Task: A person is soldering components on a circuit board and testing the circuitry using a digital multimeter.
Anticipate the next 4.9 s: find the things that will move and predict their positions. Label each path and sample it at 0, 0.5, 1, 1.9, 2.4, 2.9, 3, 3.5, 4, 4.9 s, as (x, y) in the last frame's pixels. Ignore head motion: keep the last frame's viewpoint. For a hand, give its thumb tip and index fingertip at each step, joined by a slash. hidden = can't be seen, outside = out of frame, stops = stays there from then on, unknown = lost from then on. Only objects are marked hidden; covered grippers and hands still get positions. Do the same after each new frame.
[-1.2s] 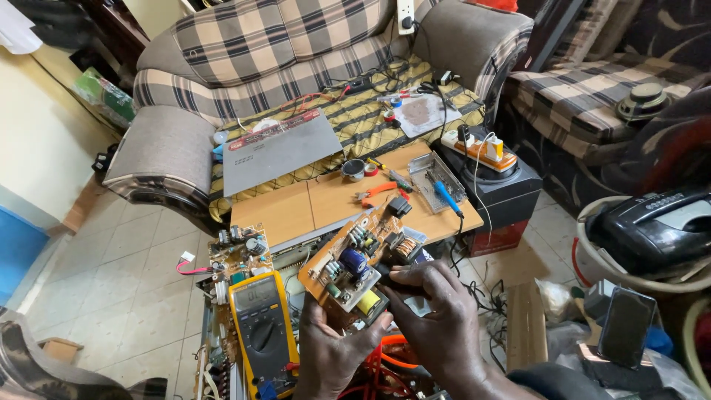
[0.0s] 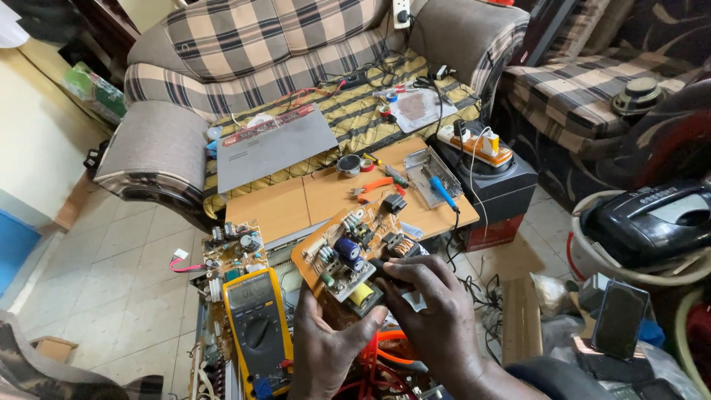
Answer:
brown power supply circuit board with green underside: (355, 261) (355, 257) (356, 259) (361, 260) (365, 261) (356, 258) (356, 262) (355, 280) (356, 284) (359, 289)
left hand: (382, 307)/(342, 261) (379, 303)/(346, 265) (379, 300)/(348, 265) (382, 301)/(351, 266) (387, 300)/(351, 259) (368, 292)/(346, 264) (355, 286)/(339, 263) (337, 283)/(315, 270) (344, 280)/(310, 269) (350, 272)/(324, 258)
right hand: (381, 284)/(387, 267) (380, 287)/(382, 267) (380, 289)/(381, 270) (382, 288)/(382, 269) (381, 286)/(385, 270) (375, 286)/(381, 263) (377, 283)/(384, 263) (396, 259)/(409, 237) (379, 281)/(380, 270) (377, 287)/(376, 271)

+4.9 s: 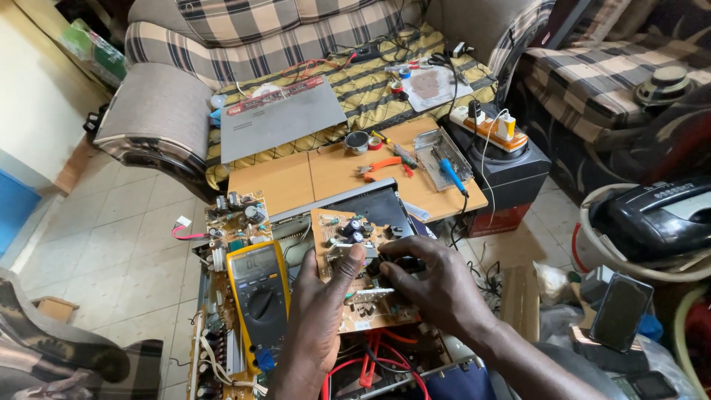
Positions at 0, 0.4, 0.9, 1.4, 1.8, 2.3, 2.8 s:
brown power supply circuit board with green underside: (364, 269) (365, 269) (362, 269) (373, 271) (390, 255) (390, 268) (349, 230)
left hand: (357, 250)/(328, 235) (359, 250)/(313, 243) (351, 248)/(325, 242) (330, 252)/(320, 239) (395, 326)/(348, 227) (376, 287)/(393, 251) (344, 259)/(327, 232)
right hand: (383, 268)/(382, 251) (384, 269)/(381, 253) (378, 276)/(376, 252) (410, 231)/(382, 248) (422, 243)/(413, 236) (423, 274)/(422, 233) (450, 216)/(415, 228)

